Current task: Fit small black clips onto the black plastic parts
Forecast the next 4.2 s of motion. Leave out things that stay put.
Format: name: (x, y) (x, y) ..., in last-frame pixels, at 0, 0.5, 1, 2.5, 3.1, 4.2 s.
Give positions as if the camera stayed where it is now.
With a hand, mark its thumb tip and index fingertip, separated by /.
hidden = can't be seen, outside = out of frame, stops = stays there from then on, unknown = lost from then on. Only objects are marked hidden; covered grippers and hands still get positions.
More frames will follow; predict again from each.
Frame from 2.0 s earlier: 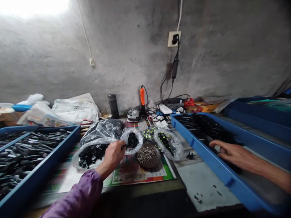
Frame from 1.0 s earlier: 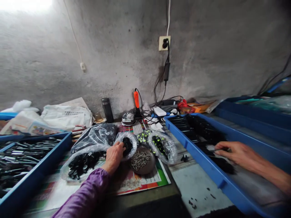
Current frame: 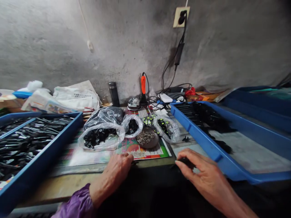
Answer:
long black plastic handle: (184, 162) (165, 167) (151, 177) (130, 192) (129, 194) (127, 194)
small black clip: (135, 162) (138, 165) (135, 175) (119, 179) (121, 178) (118, 176)
left hand: (129, 161)/(130, 167) (134, 166)/(133, 174) (141, 177)/(136, 188) (130, 183)/(128, 186) (131, 184)/(128, 188) (128, 180)/(127, 181)
right hand: (178, 160)/(178, 164) (160, 165)/(159, 170) (146, 179)/(145, 185) (130, 199)/(138, 205) (129, 201)/(136, 207) (126, 199)/(130, 207)

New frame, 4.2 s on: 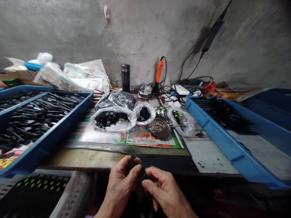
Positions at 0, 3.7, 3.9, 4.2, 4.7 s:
long black plastic handle: (141, 176) hidden (132, 164) (142, 169) (147, 173)
black plastic lever: hidden (131, 141) (141, 151) (147, 158) (150, 165)
right hand: (140, 180)/(143, 187) (127, 135)/(132, 139) (138, 143)/(144, 149) (146, 150)/(148, 155) (149, 161)/(151, 164)

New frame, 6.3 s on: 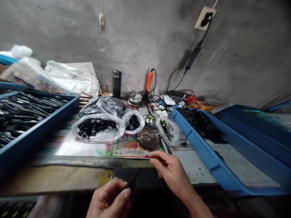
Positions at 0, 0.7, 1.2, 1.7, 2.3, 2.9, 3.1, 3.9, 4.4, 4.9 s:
long black plastic handle: hidden hidden (126, 179) (127, 183) (124, 187) (124, 188) (125, 186) (130, 195) (131, 194) (128, 195)
black plastic lever: hidden hidden (130, 169) (132, 172) (130, 176) (130, 177) (131, 176) hidden hidden (134, 183)
small metal pin: hidden hidden (147, 155) (131, 184) (126, 187) hidden hidden hidden hidden hidden
right hand: (150, 159)/(147, 160) (150, 147)/(147, 145) (149, 152)/(149, 157) (133, 182)/(135, 192) (128, 185)/(132, 190) (123, 186)/(123, 190) (124, 184)/(124, 187) (131, 184)/(128, 184) (134, 177)/(129, 187) (128, 194)/(128, 191)

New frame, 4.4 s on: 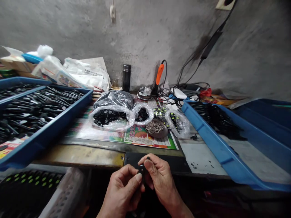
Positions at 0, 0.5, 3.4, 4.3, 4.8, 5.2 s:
long black plastic handle: (141, 171) (139, 173) hidden (147, 165) (144, 168) (143, 170)
black plastic lever: hidden (144, 164) hidden (151, 158) (148, 160) (147, 161)
black and green clip: hidden hidden hidden (152, 167) (146, 169) (145, 170)
right hand: (144, 158)/(139, 167) (139, 172)/(138, 170) (172, 123)/(173, 124) (151, 167)/(153, 171) (145, 170)/(149, 171) (144, 172)/(148, 175)

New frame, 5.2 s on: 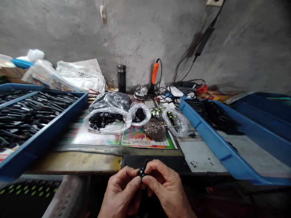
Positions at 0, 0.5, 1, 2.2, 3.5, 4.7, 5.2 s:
long black plastic handle: (141, 174) (142, 175) (140, 176) (135, 174) (129, 172) (121, 166) (121, 166)
black plastic lever: (145, 165) (145, 166) (144, 167) (138, 164) (132, 162) (125, 157) (125, 157)
black and green clip: (143, 174) (143, 176) (142, 177) (137, 175) (130, 172) (123, 167) (123, 167)
left hand: (143, 177)/(140, 179) (143, 178)/(141, 180) (142, 179)/(139, 184) (135, 176)/(136, 179) (129, 174)/(130, 175) (120, 170)/(124, 169) (120, 170)/(124, 170)
right hand: (142, 176)/(146, 179) (140, 178)/(145, 179) (139, 178)/(149, 172) (141, 179)/(138, 173) (131, 178)/(132, 169) (123, 169)/(126, 166) (123, 169)/(128, 153)

